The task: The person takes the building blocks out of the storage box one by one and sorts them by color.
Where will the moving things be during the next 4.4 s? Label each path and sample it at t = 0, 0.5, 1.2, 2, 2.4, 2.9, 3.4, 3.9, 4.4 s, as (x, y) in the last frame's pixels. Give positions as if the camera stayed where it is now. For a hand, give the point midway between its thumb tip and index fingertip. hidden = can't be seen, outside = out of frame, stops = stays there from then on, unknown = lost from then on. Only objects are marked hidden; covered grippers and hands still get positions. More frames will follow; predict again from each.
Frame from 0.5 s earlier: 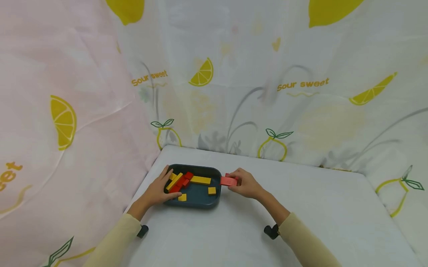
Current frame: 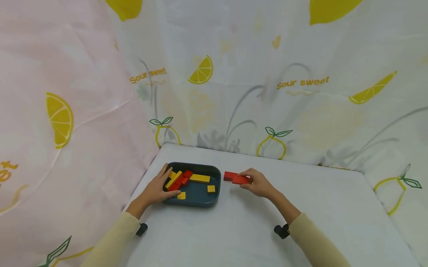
red rectangular block: (240, 179) (257, 181) (263, 184) (261, 183) (259, 182) stops
right hand: (236, 182) (253, 184) (259, 186) (257, 185) (256, 184) stops

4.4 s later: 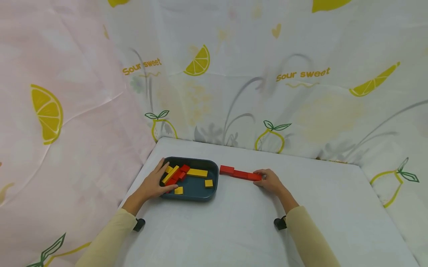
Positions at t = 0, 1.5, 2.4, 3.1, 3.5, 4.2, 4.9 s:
right hand: (251, 179) (254, 164) (223, 173) (180, 177) (170, 181) (165, 185) (166, 187)

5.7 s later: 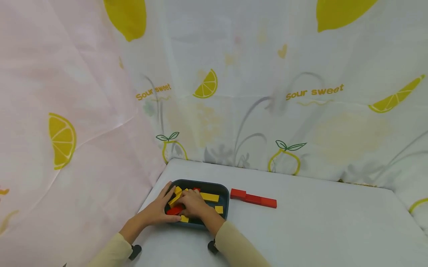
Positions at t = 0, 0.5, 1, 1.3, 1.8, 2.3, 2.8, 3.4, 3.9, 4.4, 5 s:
red rectangular block: (175, 211) (174, 210) (174, 208) (175, 209) (180, 201) (197, 195) (229, 191) (250, 195) (266, 196) (280, 199) (286, 204)
right hand: (171, 213) (171, 211) (170, 210) (171, 210) (176, 202) (194, 197) (225, 193) (248, 197) (264, 198) (277, 202) (283, 207)

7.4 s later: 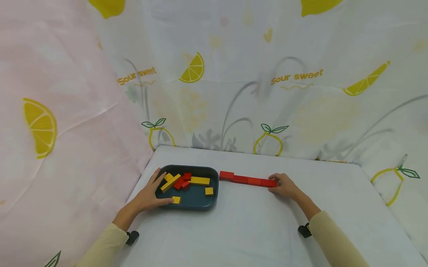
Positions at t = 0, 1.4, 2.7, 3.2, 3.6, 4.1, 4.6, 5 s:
right hand: (266, 185) (208, 175) (168, 186) (171, 182) (172, 184) (171, 190) (171, 187) (170, 182)

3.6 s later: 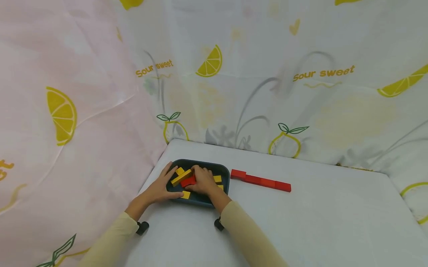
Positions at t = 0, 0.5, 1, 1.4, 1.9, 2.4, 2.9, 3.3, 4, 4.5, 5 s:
red rectangular block: (189, 181) (188, 183) (188, 180) (188, 175) (192, 171) (194, 174) (197, 178) (215, 181) (234, 180) (261, 184) (289, 187)
right hand: (184, 179) (183, 185) (182, 182) (182, 177) (185, 170) (184, 174) (186, 178) (203, 183) (222, 181) (249, 184) (278, 187)

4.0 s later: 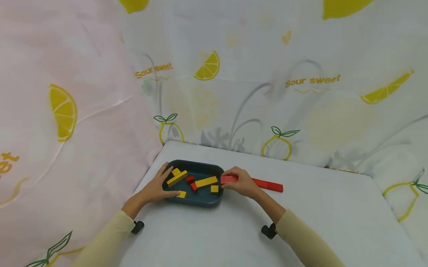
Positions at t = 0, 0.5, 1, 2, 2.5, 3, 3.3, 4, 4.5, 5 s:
red rectangular block: (229, 179) (255, 184) (281, 187) (293, 187) stops
right hand: (218, 181) (243, 184) (270, 187) (283, 188) stops

